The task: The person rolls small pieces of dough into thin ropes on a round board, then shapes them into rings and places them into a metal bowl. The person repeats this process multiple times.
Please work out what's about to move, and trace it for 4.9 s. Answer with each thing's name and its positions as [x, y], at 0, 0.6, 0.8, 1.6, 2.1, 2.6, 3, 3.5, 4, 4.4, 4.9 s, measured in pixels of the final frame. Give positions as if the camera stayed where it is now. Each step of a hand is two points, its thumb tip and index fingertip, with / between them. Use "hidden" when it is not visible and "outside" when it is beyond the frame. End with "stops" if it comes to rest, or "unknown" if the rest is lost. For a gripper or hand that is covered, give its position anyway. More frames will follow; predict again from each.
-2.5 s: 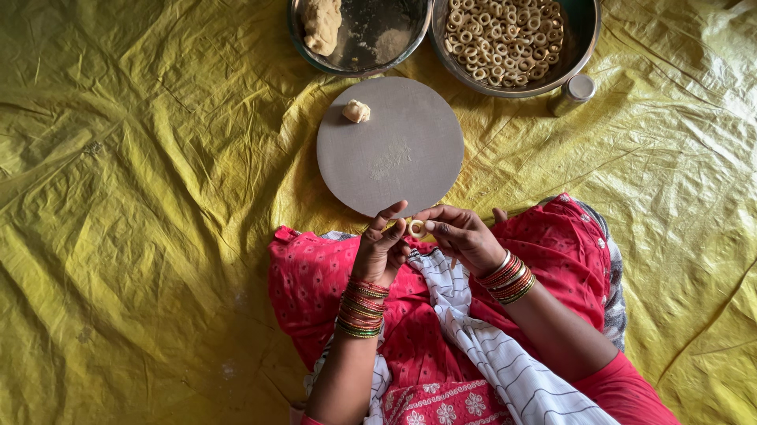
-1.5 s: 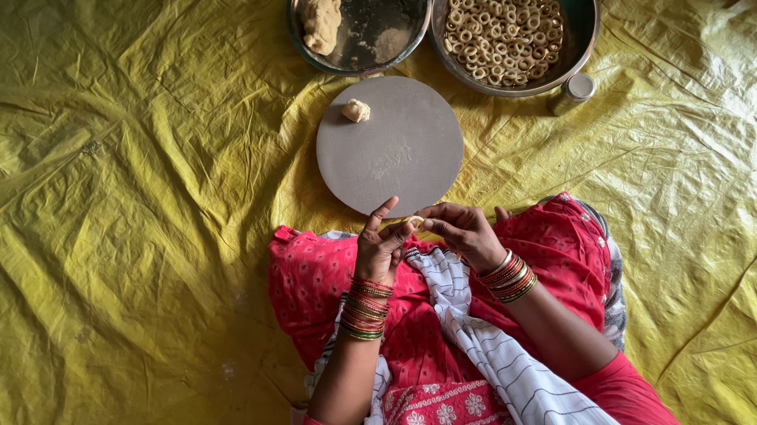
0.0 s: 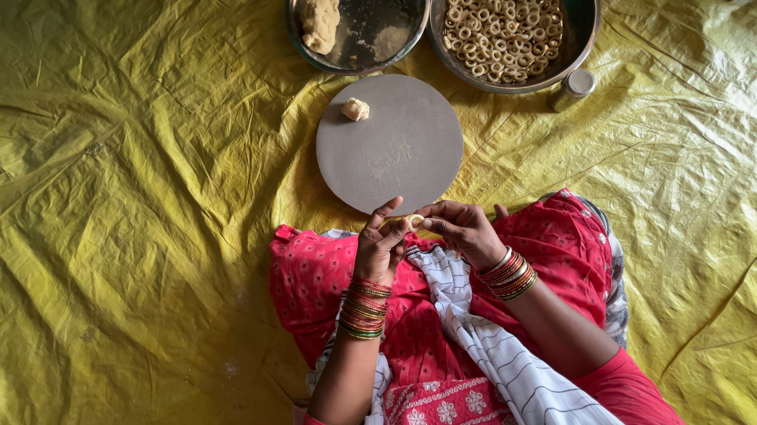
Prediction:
small dough ring: [415, 221] [440, 177] hidden hidden hidden hidden hidden hidden hidden hidden hidden
small dough ring: hidden hidden hidden hidden [436, 216] [421, 219] [426, 222] stops
left hand: [405, 221]/[399, 201] [388, 216]/[389, 204] [385, 217]/[388, 208] [424, 228]/[431, 215] [421, 232]/[425, 216] [417, 223]/[412, 204] [423, 229]/[424, 203] [421, 229]/[425, 201] [413, 225]/[406, 196] [418, 230]/[414, 202] [423, 228]/[417, 204]
right hand: [428, 221]/[418, 217] [457, 170]/[451, 169] [506, 66]/[512, 59] [430, 203]/[406, 192] [450, 184]/[434, 172] [436, 232]/[430, 218] [443, 226]/[438, 208] [439, 227]/[434, 210] [455, 206]/[445, 203] [446, 219]/[432, 212] [436, 233]/[426, 220]

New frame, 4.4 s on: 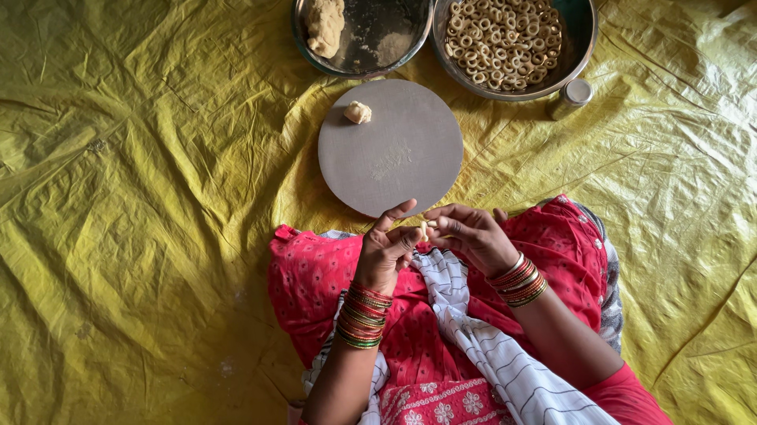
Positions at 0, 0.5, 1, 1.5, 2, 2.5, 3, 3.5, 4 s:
left hand: [418, 231]/[414, 203] [422, 229]/[416, 206] [423, 232]/[419, 205] [423, 230]/[414, 202] [413, 233]/[416, 207] [408, 231]/[413, 208] [411, 228]/[407, 205] [390, 222]/[391, 211] [400, 226]/[405, 217]
right hand: [445, 221]/[431, 214] [435, 235]/[425, 221] [438, 238]/[431, 223] [439, 235]/[429, 223] [442, 233]/[435, 225] [440, 232]/[429, 223] [436, 225]/[428, 218] [529, 82]/[527, 79] [457, 184]/[446, 181]

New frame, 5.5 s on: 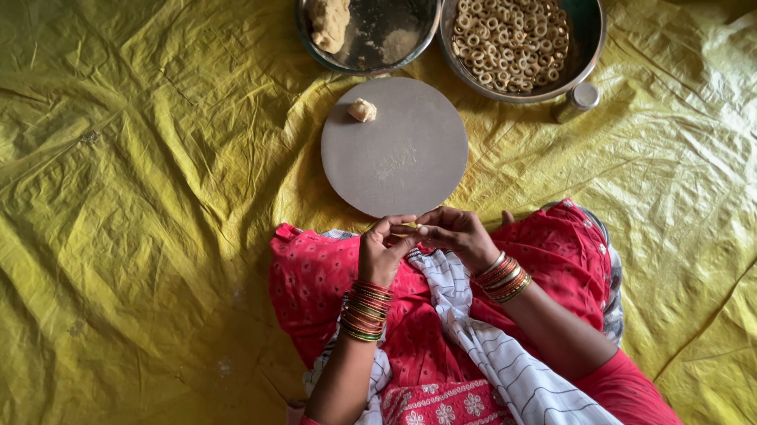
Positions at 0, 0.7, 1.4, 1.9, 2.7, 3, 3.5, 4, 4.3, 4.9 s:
hand-rolled dough portion: [362, 111] [360, 118] hidden hidden hidden [404, 107] [392, 120] [378, 133] [369, 142] [359, 128]
left hand: [419, 233]/[415, 219] [328, 210]/[324, 207] [329, 210]/[329, 216] [338, 218]/[333, 224] [353, 141]/[341, 129] [353, 133]/[344, 125] [351, 135]/[345, 121] [353, 144]/[344, 121] [351, 132]/[339, 117] [351, 120]/[343, 116]
right hand: [427, 229]/[420, 223] [375, 119]/[370, 111] [430, 162]/[432, 136] [398, 160]/[421, 127] [404, 177]/[428, 142] [418, 88]/[459, 63] [374, 202]/[411, 165] [390, 121]/[432, 87] [374, 202]/[410, 164] [378, 177]/[410, 139]

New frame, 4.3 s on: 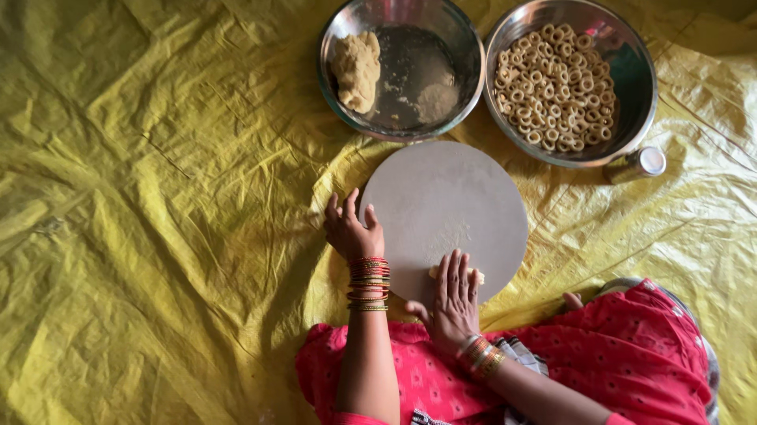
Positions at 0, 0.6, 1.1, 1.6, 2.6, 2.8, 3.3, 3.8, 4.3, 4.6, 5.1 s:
hand-rolled dough portion: [457, 275] [449, 259] [448, 207] [461, 242] [433, 273] [445, 252] [439, 242] [446, 246] [453, 250] [457, 253] [466, 236]
short thick dough piece: hidden hidden hidden hidden hidden hidden hidden [369, 196] [396, 186] [415, 180] [428, 171]
left hand: [369, 208]/[354, 190] [373, 197]/[359, 190] [379, 205]/[370, 199] [385, 206]/[382, 194] [438, 247]/[428, 229] [446, 261]/[444, 241] [444, 250]/[445, 234] [369, 197]/[371, 191] [417, 218]/[390, 181] [393, 202]/[375, 181] [397, 204]/[379, 183]
right hand: [410, 297]/[451, 251] [412, 265]/[449, 222] [428, 162]/[472, 129] [411, 227]/[444, 185] [444, 281]/[444, 263] [450, 265]/[454, 247] [443, 257]/[445, 237] [460, 259]/[472, 225] [417, 242]/[421, 206] [423, 178]/[418, 168] [416, 265]/[448, 219]

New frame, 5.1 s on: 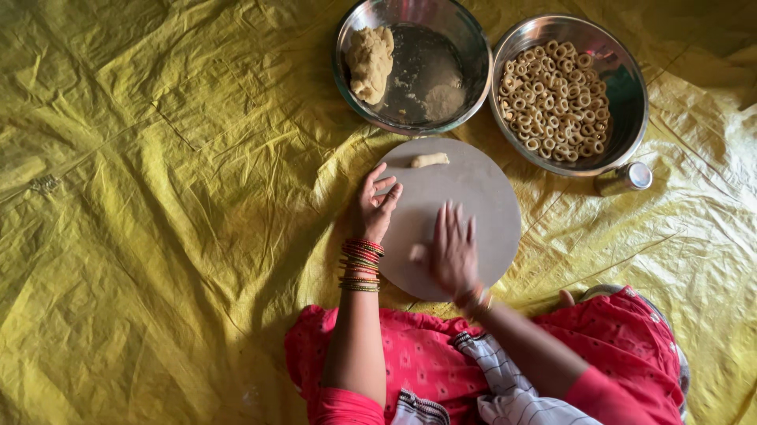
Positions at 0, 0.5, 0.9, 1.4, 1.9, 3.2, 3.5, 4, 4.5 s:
hand-rolled dough portion: [464, 222] [472, 210] [443, 238] [452, 219] [460, 202] [443, 238] [488, 221] [469, 229] [462, 230]
left hand: [400, 185]/[382, 165] [388, 183]/[382, 171] [386, 183]/[382, 174] [385, 183]/[385, 178] [379, 183]/[384, 180] [383, 181]/[387, 180] [384, 181]/[386, 180] [381, 181]/[385, 179] [361, 181]/[363, 176]
right hand: [412, 248]/[446, 206] [462, 164]/[514, 144] [410, 247]/[454, 211] [402, 250]/[448, 215] [447, 174]/[503, 150] [453, 245]/[438, 232] [505, 229]/[499, 216] [411, 256]/[431, 206] [395, 236]/[432, 190]

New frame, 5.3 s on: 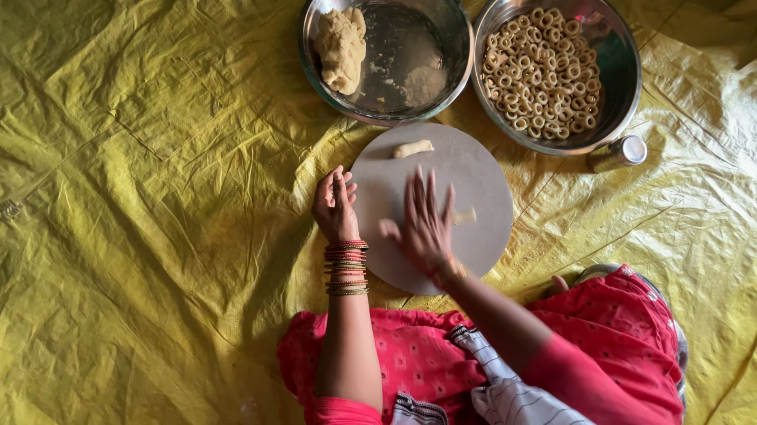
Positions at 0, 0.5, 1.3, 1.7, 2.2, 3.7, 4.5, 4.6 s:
hand-rolled dough portion: [447, 220] [441, 199] [443, 214] [436, 237] [428, 228] [432, 222] [430, 220] [430, 231]
short thick dough piece: [413, 149] [422, 159] [435, 174] [429, 190] [427, 197] [411, 144] stops
right hand: [380, 226]/[414, 177] [372, 190]/[408, 141] [380, 217]/[415, 167] [387, 255]/[422, 204] [425, 205]/[421, 192] [418, 179]/[454, 134] [418, 171]/[456, 131] [420, 192]/[457, 152]

